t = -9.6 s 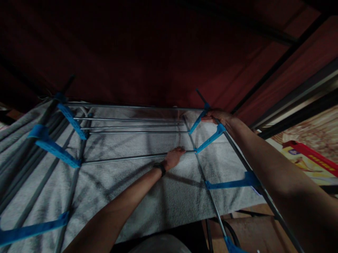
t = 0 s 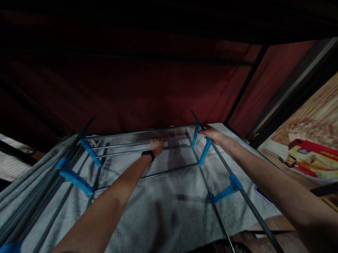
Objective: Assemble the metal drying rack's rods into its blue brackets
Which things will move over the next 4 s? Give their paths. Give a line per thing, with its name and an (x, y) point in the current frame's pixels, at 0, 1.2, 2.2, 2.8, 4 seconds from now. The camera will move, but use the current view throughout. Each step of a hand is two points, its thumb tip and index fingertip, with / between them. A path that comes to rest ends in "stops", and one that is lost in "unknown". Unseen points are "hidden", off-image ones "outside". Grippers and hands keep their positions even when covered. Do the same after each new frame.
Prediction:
left hand: (161, 146)/(164, 138) (164, 139)/(170, 135) (171, 138)/(173, 136) (171, 138)/(175, 136) unknown

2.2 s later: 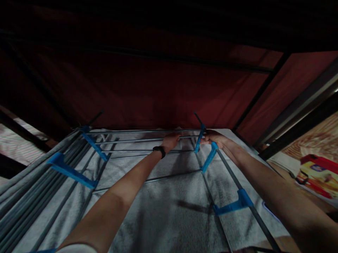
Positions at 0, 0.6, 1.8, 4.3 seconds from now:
right hand: (205, 142)/(200, 133) (206, 142)/(202, 133) (202, 134)/(203, 136) (157, 138)/(152, 128)

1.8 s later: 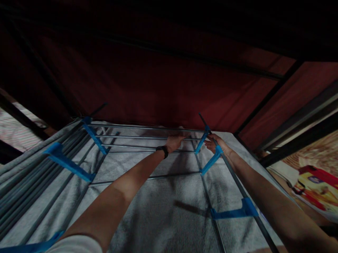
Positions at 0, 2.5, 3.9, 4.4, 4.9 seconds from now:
right hand: (206, 135)/(206, 137) (160, 135)/(156, 125) (158, 137)/(153, 126) (185, 167)/(188, 158) (195, 161)/(199, 154)

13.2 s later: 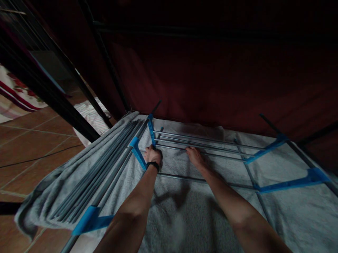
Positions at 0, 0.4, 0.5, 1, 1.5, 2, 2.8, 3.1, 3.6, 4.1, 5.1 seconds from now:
left hand: (155, 151)/(154, 147) (155, 150)/(154, 147) (155, 150)/(154, 147) (155, 150)/(154, 147) (156, 150)/(155, 148) (157, 150)/(155, 147) (157, 150)/(154, 148) (157, 150)/(154, 148) (190, 157)/(194, 153) (211, 157)/(215, 157) (209, 156)/(214, 156)
right hand: (188, 153)/(184, 153) (188, 153)/(185, 155) (188, 153)/(185, 155) (187, 154)/(184, 155) (195, 155)/(190, 150) (246, 169)/(246, 165) (252, 171)/(250, 171) (252, 172)/(250, 170) (249, 172)/(250, 165) stops

